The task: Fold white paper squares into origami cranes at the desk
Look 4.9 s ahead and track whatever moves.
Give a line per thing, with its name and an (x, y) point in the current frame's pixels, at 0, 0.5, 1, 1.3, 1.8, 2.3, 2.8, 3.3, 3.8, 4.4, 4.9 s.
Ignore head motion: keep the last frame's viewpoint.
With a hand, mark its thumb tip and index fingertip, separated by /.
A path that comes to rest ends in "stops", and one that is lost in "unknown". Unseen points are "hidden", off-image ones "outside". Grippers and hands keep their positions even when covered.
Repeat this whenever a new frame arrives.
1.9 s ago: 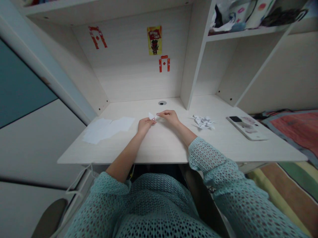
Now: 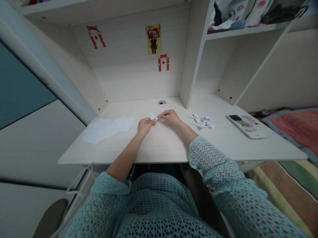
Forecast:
left hand: (157, 120)/(155, 123) (156, 120)/(155, 123) (156, 120)/(155, 123) (156, 118)/(155, 122) (156, 120)/(154, 121) (152, 115)/(153, 113) (149, 113)/(150, 114) (155, 110)/(155, 111) (154, 112)/(154, 113) stops

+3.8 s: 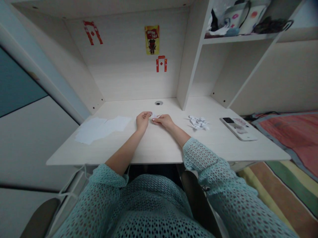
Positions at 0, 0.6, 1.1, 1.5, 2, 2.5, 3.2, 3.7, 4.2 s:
right hand: (152, 120)/(156, 121) (153, 117)/(155, 119) (152, 118)/(155, 120) (153, 117)/(154, 119) (153, 115)/(154, 118) (152, 115)/(155, 119) (153, 115)/(153, 117) (156, 114)/(156, 112) (157, 110)/(156, 112)

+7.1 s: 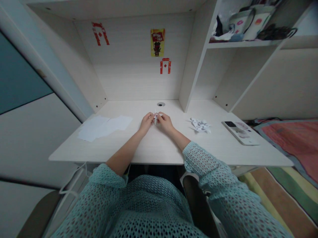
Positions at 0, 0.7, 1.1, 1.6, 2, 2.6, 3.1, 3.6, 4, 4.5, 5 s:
left hand: (155, 115)/(154, 119) (153, 113)/(153, 116) (153, 113)/(152, 117) (155, 114)/(155, 119) (154, 114)/(154, 116) (153, 113)/(153, 118) (152, 113)/(155, 116) (159, 120)/(156, 111) (158, 119)/(156, 115) stops

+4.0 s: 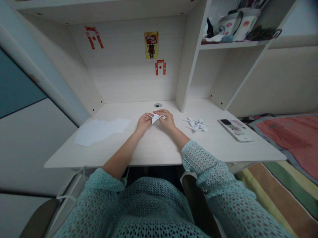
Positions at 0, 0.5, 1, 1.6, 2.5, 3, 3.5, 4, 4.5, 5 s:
white origami crane: (156, 118) (156, 119) (155, 118) (149, 116) (150, 117) stops
left hand: (155, 120)/(153, 117) (156, 120)/(153, 117) (154, 119)/(152, 116) (149, 118)/(149, 112) stops
right hand: (158, 116)/(153, 113) (159, 118)/(156, 118) (158, 118)/(156, 122) (152, 114)/(150, 121) (150, 121)/(150, 122) (150, 120)/(151, 121) (149, 121)/(151, 122) (150, 121)/(151, 121) (158, 111)/(158, 110) (158, 114)/(158, 115)

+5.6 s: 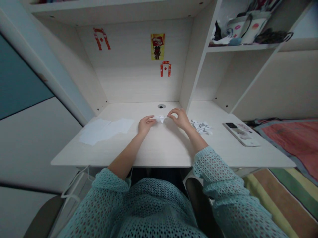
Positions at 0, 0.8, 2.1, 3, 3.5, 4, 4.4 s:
white origami crane: (161, 119) (205, 139) stops
white paper square: (125, 125) (125, 125) (125, 125) (125, 124) (151, 118) (152, 116) (154, 114)
left hand: (157, 122)/(155, 117) (158, 122)/(157, 120) (149, 120)/(149, 119) (132, 122)/(126, 116) (153, 121)/(151, 111) (152, 117)/(144, 108) (146, 113)/(146, 116)
right hand: (169, 115)/(169, 116) (214, 134)/(212, 133) (155, 118)/(152, 115) (155, 123)/(154, 118) (154, 119)/(155, 117) (156, 118)/(156, 120) (162, 114)/(162, 118)

